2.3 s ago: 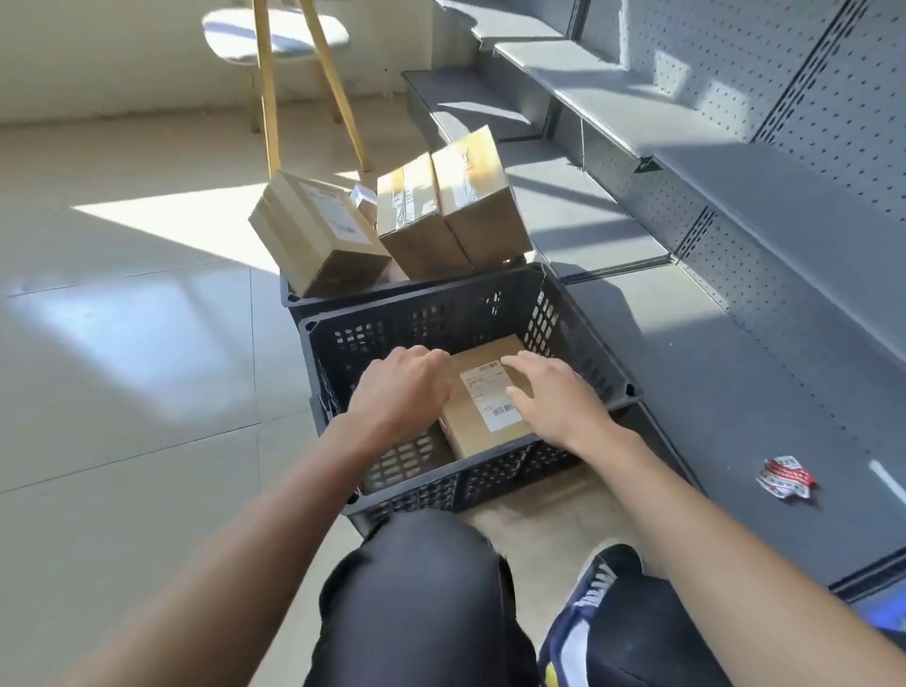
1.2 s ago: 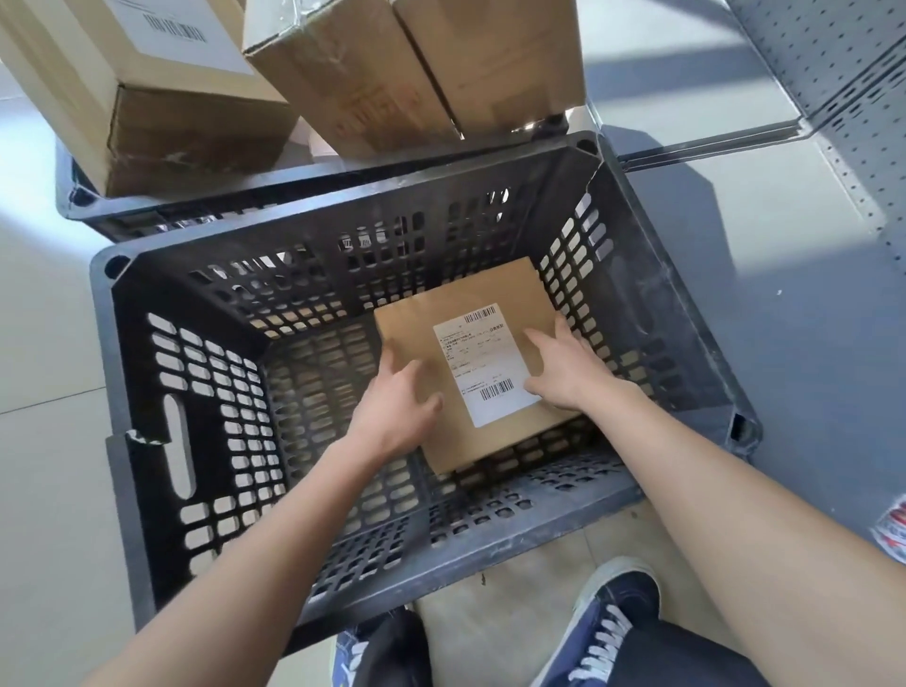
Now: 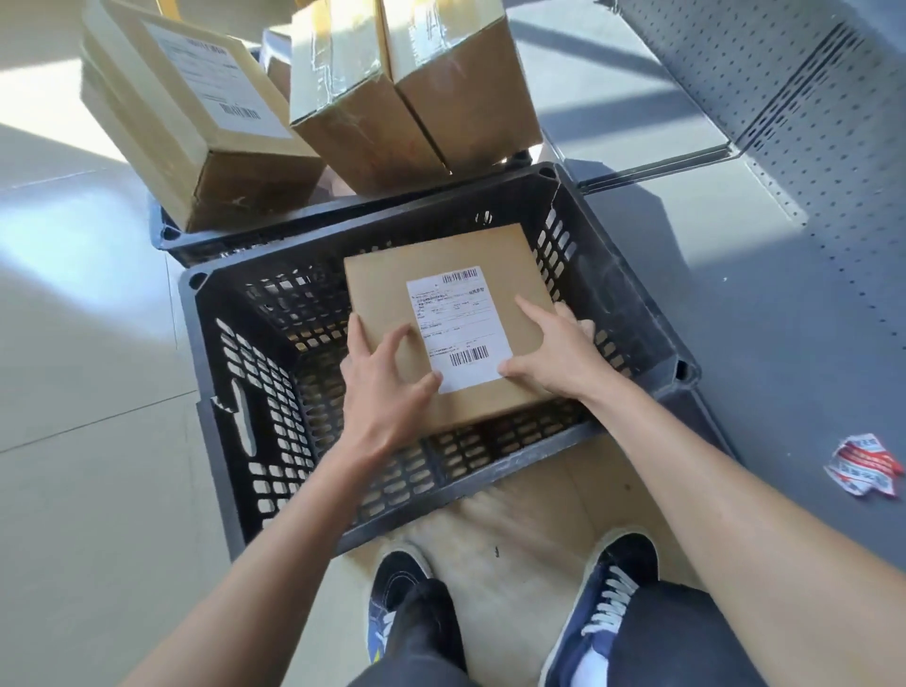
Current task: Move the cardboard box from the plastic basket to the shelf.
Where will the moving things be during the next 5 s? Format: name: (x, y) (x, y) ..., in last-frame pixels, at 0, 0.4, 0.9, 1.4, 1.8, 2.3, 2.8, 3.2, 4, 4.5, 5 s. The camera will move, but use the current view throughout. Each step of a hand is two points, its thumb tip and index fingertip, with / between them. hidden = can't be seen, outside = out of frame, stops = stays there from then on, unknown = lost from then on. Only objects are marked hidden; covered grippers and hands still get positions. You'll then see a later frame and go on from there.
flat cardboard box with white label: (447, 326) (485, 308) (844, 285) outside hidden hidden hidden hidden outside outside outside
left hand: (438, 371)/(413, 322) (473, 399)/(418, 293) (761, 489)/(781, 224) unknown
right hand: (499, 364)/(521, 291) (531, 388)/(590, 281) outside unknown

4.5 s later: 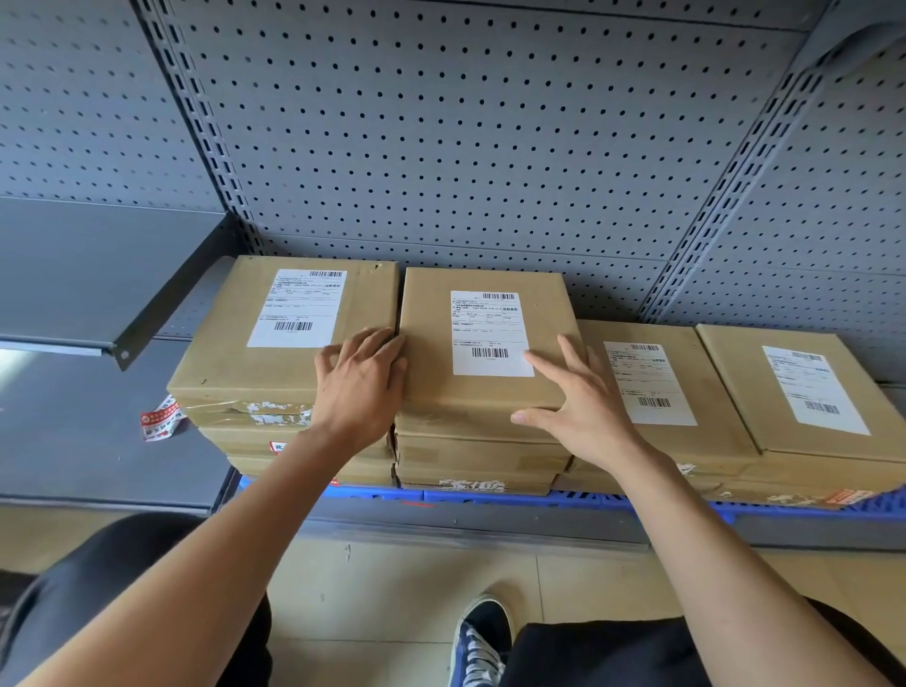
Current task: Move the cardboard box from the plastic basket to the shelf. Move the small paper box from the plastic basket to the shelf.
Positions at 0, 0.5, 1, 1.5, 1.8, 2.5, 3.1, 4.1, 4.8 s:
left hand: (398, 356)/(401, 339) (384, 367)/(387, 350) (380, 370)/(387, 353) (385, 370)/(389, 359) (399, 369)/(391, 356) (314, 402)/(311, 374) outside outside outside
right hand: (513, 414)/(528, 347) (464, 412)/(471, 346) (460, 407)/(455, 352) (452, 415)/(456, 354) (448, 412)/(455, 354) (384, 412)/(371, 364) outside outside outside

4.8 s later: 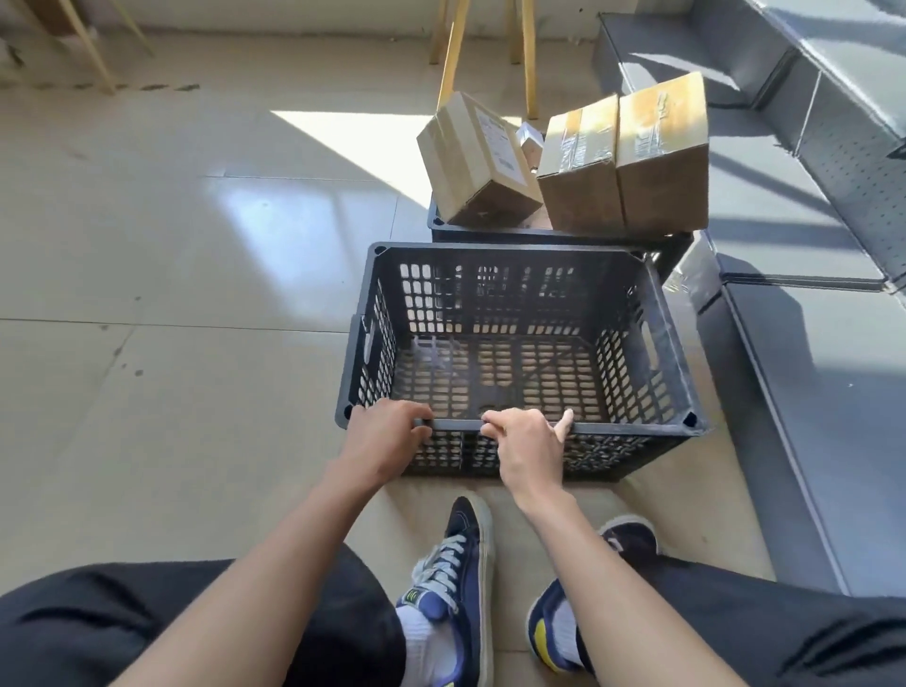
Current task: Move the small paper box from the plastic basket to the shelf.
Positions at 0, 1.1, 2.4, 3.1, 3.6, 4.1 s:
black plastic basket with cracked rim: (510, 354) (398, 353) (260, 350) (250, 347) stops
left hand: (431, 422)/(432, 417) (328, 416)/(321, 411) (205, 411)/(194, 411) (318, 360)/(308, 352) (474, 310)/(466, 286) (525, 243)/(524, 212)
right hand: (492, 422)/(481, 422) (375, 421)/(373, 416) (263, 410)/(259, 401) (390, 366)/(382, 350) (540, 316)/(541, 288) (580, 265)/(583, 232)

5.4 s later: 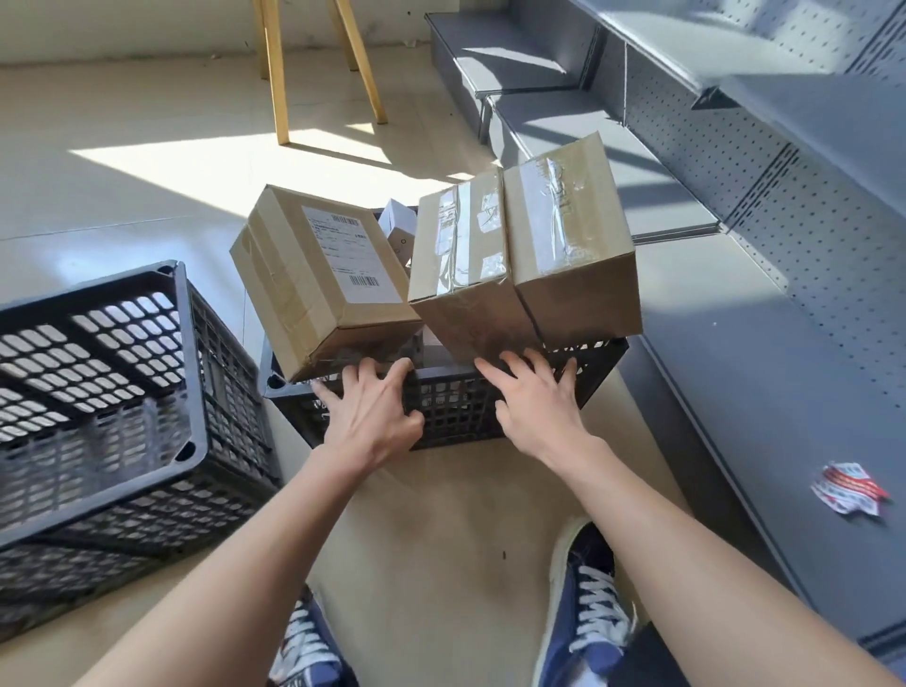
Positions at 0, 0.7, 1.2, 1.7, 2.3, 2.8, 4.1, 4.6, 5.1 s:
black plastic basket holding parcels: (446, 390) (471, 459) (471, 502) (476, 531) stops
small cardboard box with red lettering: (572, 244) (621, 320) (642, 358) (685, 357) (704, 344) (716, 410) (807, 566) outside hidden
small cardboard box with clear tape: (467, 269) (490, 327) (499, 359) (500, 350) stops
left hand: (415, 409)/(408, 367) (433, 495)/(414, 453) (446, 524)/(428, 491) (684, 415)/(677, 353) (737, 414)/(687, 330) (704, 557)/(688, 418) (668, 479)/(636, 361) outside/(782, 502) outside
right hand: (501, 397)/(481, 351) (530, 488)/(508, 435) (569, 528)/(565, 466) (716, 466)/(760, 438) (718, 438)/(737, 399) (759, 509)/(770, 433) (758, 642)/(796, 518) outside outside

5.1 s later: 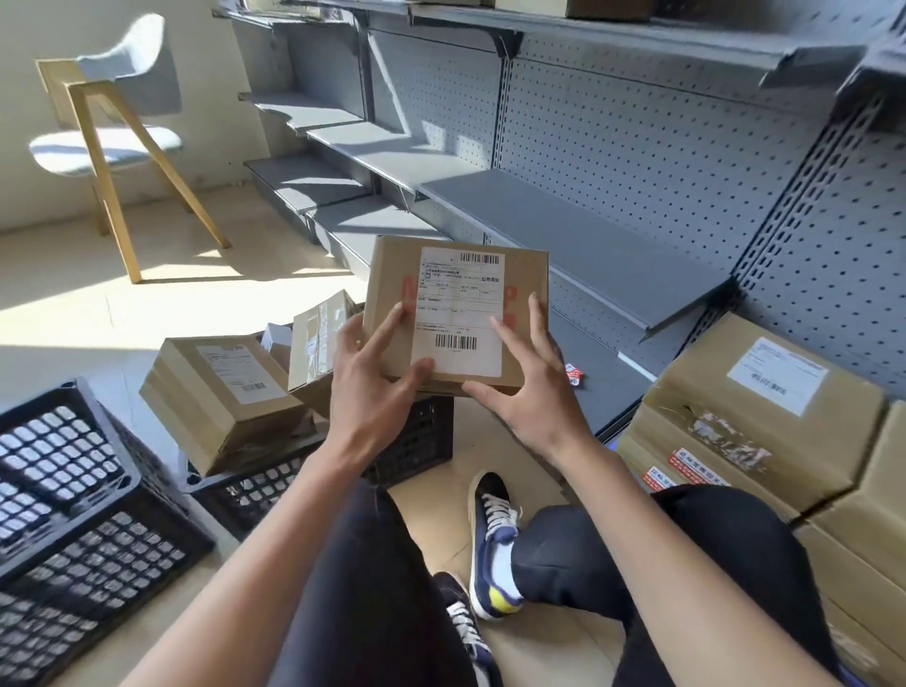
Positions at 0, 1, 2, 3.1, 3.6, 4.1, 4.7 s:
small cardboard box with red lettering: (457, 314) (866, 354) outside outside outside outside outside
left hand: (428, 358)/(396, 303) (768, 385)/(752, 308) outside outside outside outside outside
right hand: (467, 383)/(495, 314) (803, 434)/(882, 363) outside outside outside outside outside

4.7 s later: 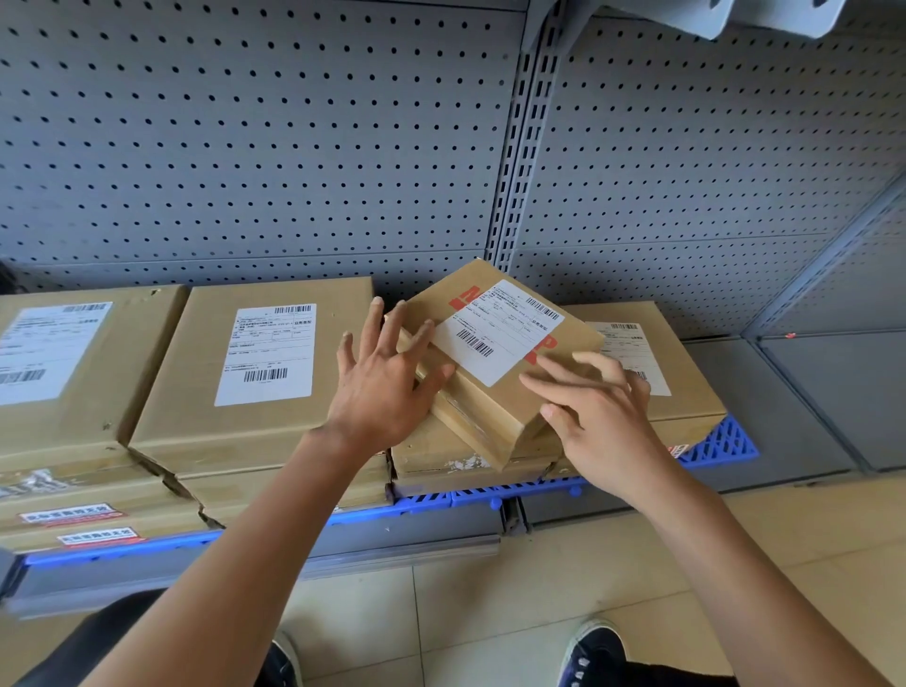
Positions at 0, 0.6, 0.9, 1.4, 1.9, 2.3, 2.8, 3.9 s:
small cardboard box with red lettering: (493, 354) (479, 332) (468, 336) (442, 339) (441, 339) (433, 343) (386, 379) hidden
left hand: (447, 361)/(429, 319) (471, 394)/(451, 340) (426, 386)/(435, 340) (402, 393)/(413, 344) (402, 389)/(413, 344) (380, 415)/(381, 372) (84, 505)/(90, 444) unknown
right hand: (542, 406)/(521, 372) (517, 395)/(492, 355) (515, 385)/(524, 327) (493, 388)/(497, 328) (478, 395)/(491, 333) (459, 401)/(469, 341) (182, 463)/(176, 413) unknown

